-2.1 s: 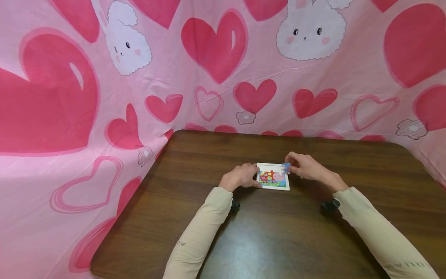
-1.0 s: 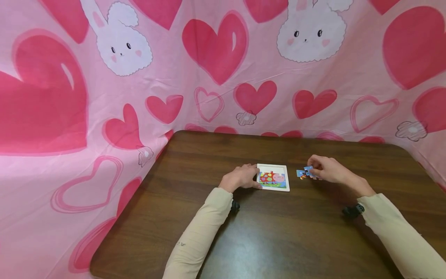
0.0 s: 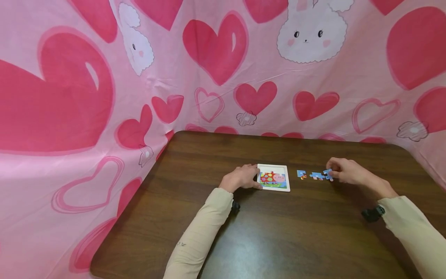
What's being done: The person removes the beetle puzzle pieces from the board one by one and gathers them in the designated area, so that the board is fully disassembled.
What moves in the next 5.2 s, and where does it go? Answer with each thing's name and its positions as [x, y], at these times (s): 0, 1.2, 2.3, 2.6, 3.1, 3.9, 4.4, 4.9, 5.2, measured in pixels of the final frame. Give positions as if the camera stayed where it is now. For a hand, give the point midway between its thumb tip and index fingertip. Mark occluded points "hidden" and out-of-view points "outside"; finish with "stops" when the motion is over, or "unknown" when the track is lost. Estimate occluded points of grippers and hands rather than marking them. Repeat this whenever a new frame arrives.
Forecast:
right hand: [331, 173] [330, 174] [295, 169] [289, 170] [276, 172] [267, 178] stops

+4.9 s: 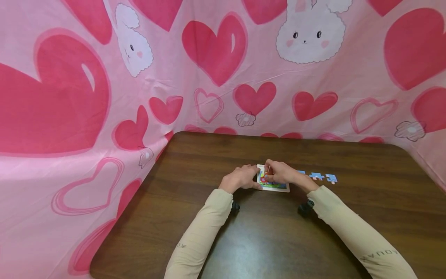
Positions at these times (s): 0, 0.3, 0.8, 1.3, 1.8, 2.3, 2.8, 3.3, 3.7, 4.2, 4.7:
red, yellow and blue edge puzzle piece: [264, 176] [264, 176] [265, 175] [269, 173] [279, 171] [289, 173] [299, 180] [302, 185] stops
right hand: [267, 177] [266, 177] [266, 179] [270, 175] [280, 175] [291, 176] [302, 182] [305, 184] [306, 184] [299, 179] [287, 175]

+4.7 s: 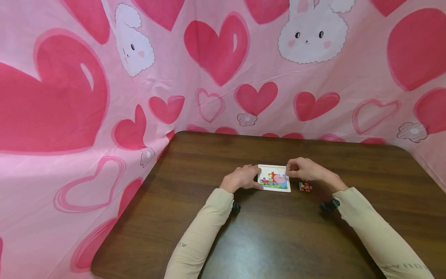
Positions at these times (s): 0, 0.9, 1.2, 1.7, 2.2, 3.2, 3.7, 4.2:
right hand: [288, 176] [277, 178] stops

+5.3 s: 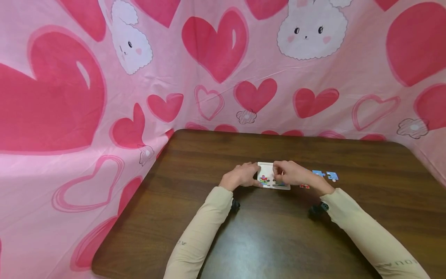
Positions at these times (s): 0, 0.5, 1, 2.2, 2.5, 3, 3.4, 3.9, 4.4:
red spotted center puzzle piece: [276, 175] [276, 179] hidden [298, 174] [306, 175] [315, 181] [321, 184] stops
right hand: [277, 179] [272, 185] [277, 189] [301, 173] [311, 174] [317, 178] stops

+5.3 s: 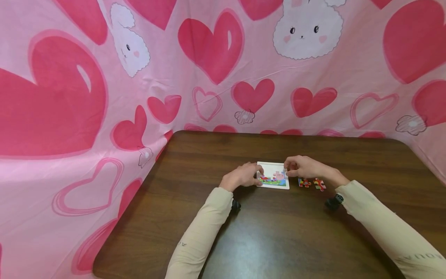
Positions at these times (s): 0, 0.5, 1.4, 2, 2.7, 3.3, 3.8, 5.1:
pink puzzle piece: [280, 175] [280, 175] [280, 175] [279, 175] [279, 173] [280, 175] [281, 174] [309, 178]
right hand: [287, 173] [282, 177] [281, 177] [281, 177] [281, 176] [280, 180] [279, 178] [313, 181]

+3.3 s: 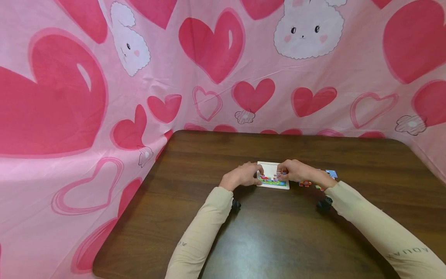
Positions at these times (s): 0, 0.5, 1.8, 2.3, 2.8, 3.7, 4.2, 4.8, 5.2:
pink puzzle piece: [280, 174] [281, 174] [309, 178] [321, 180] [332, 182] [334, 185] stops
right hand: [280, 180] [279, 178] [314, 180] [326, 182] [335, 182] [336, 185] [323, 179] [301, 178] [290, 177]

